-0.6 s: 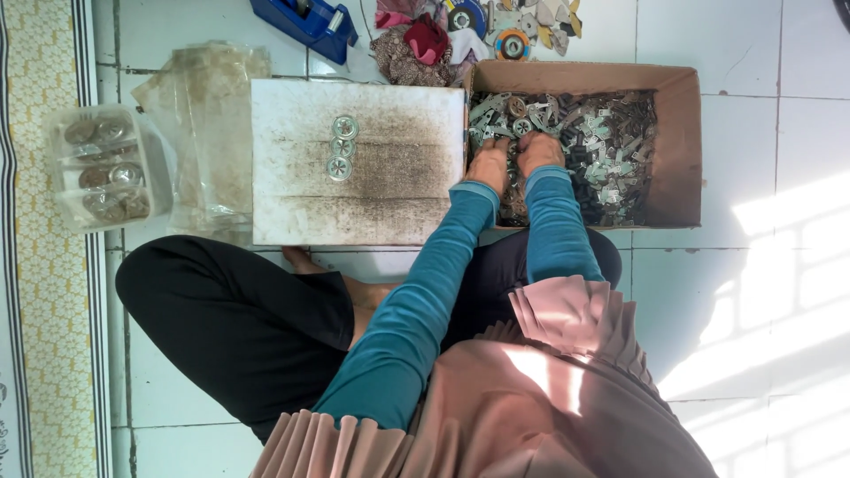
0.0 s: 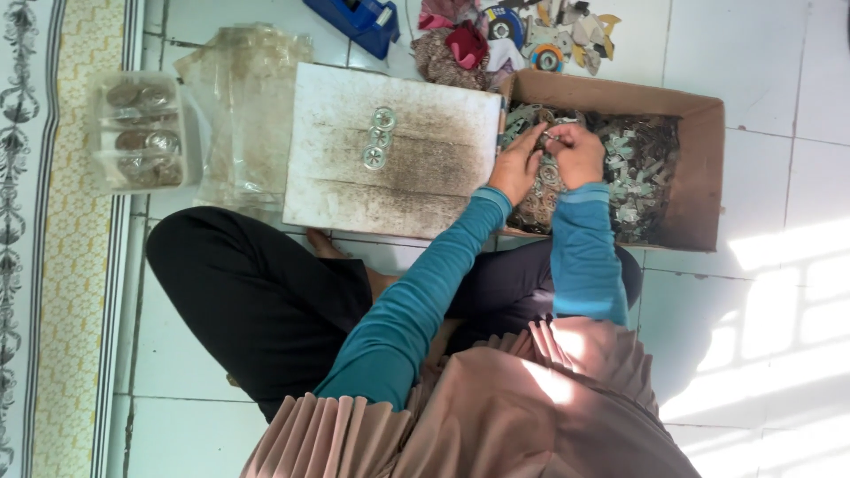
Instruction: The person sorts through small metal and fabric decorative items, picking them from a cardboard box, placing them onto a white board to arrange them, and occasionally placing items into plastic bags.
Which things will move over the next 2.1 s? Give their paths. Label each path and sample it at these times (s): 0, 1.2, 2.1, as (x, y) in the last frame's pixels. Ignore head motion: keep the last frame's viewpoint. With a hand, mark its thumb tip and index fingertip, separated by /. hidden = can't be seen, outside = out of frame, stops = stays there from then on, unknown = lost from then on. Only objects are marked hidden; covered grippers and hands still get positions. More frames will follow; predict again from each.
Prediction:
small round metal wheel ornament: (549, 135) hidden (363, 175)
left hand: (536, 147)/(544, 118) (401, 165)/(405, 149) (522, 191)/(523, 196)
right hand: (546, 142)/(548, 134) (431, 153)/(431, 140) (537, 207)/(544, 201)

